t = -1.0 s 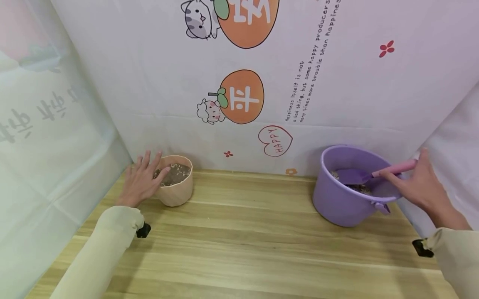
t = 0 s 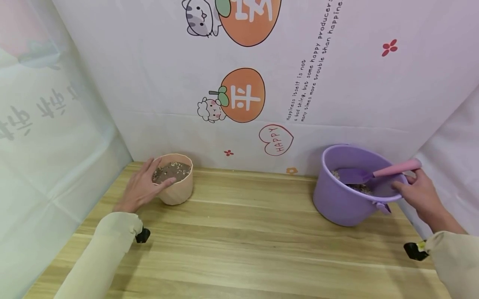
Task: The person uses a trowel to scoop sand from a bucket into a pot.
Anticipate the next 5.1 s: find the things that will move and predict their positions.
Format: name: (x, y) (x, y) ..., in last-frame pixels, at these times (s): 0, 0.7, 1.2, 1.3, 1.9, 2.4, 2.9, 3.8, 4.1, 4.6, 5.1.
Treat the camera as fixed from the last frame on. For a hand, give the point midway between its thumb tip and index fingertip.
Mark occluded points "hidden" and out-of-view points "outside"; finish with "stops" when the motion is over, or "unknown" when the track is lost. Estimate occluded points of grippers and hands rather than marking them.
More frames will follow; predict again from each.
small peach flower pot: (175, 180) (175, 180) (177, 180) (179, 181) (183, 181) (186, 182) (191, 182) (200, 184) (203, 186) (209, 187) (214, 189)
purple plastic bucket: (354, 187) (353, 187) (353, 187) (353, 186) (353, 188) (349, 188) (344, 189) (336, 191) (334, 192) (328, 193) (324, 196)
purple trowel with pink handle: (373, 174) (373, 174) (373, 174) (373, 174) (371, 174) (367, 174) (361, 175) (352, 176) (348, 176) (342, 178) (338, 179)
left hand: (171, 167) (171, 168) (174, 168) (175, 168) (180, 169) (183, 169) (188, 170) (199, 173) unknown
right hand: (396, 176) (397, 176) (398, 175) (397, 175) (400, 176) (398, 175) (391, 176) (382, 176) (380, 177) (373, 177) (367, 179)

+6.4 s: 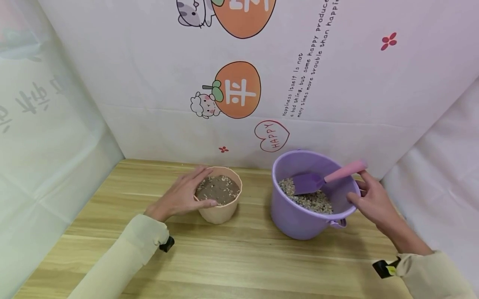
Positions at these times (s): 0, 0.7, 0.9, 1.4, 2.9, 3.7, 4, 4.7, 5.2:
small peach flower pot: (219, 194) (223, 200) (224, 201) (227, 203) (223, 204) stops
purple trowel with pink handle: (325, 179) (321, 182) (320, 183) (319, 184) (321, 184) (321, 184) (321, 185) (325, 189) (329, 189)
left hand: (219, 186) (223, 190) (224, 191) (226, 193) (278, 192) (283, 191) stops
right hand: (354, 179) (350, 182) (350, 182) (349, 183) (349, 177) (332, 175) (327, 175) (330, 193) (336, 192)

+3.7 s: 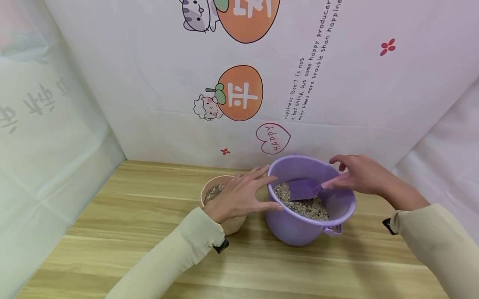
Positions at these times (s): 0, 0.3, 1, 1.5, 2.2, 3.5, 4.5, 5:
purple trowel with pink handle: (322, 186) (321, 187) (325, 190) (330, 191) (333, 194) (326, 204) (319, 206) (315, 204)
right hand: (332, 177) (328, 177) (331, 195) (337, 193) (341, 199) (339, 207) (325, 211) (321, 208)

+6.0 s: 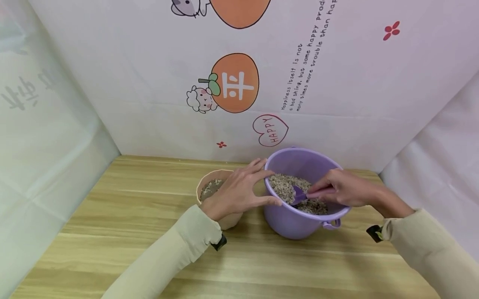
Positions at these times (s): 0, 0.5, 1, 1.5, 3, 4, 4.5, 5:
purple trowel with pink handle: (307, 195) (308, 193) (311, 189) (314, 187) (315, 172) (288, 174) (274, 177) (264, 180)
right hand: (317, 198) (318, 196) (322, 191) (325, 189) (329, 175) (301, 178) (286, 180) (275, 184)

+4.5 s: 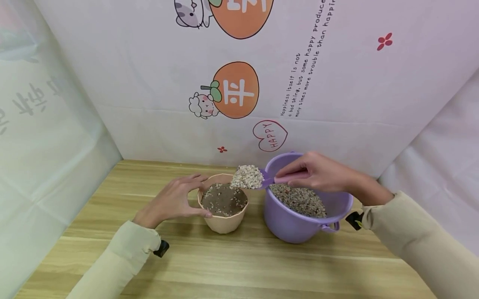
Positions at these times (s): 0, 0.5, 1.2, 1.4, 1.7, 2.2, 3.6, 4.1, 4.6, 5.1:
purple trowel with pink handle: (274, 180) (264, 183) (260, 183) (259, 183) (257, 182) (257, 179) (326, 170) (329, 183) (324, 192) (320, 195)
left hand: (214, 203) (214, 203) (212, 205) (213, 205) (212, 205) (214, 202) (229, 189) (253, 187) (272, 190) (277, 191)
right hand: (285, 183) (274, 187) (269, 186) (271, 187) (269, 187) (273, 182) (335, 173) (335, 189) (333, 196) (330, 200)

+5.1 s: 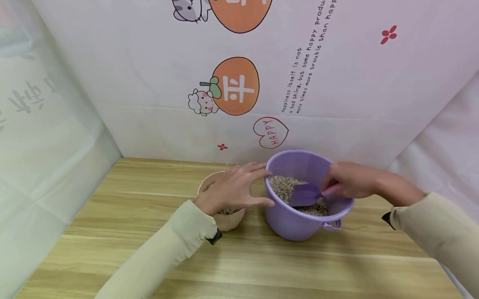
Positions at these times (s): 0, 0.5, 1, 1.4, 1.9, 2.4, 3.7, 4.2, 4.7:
purple trowel with pink handle: (322, 193) (321, 193) (318, 194) (316, 196) (315, 195) (309, 196) (305, 193) stops
right hand: (332, 198) (329, 198) (327, 200) (331, 200) (326, 199) (320, 198) stops

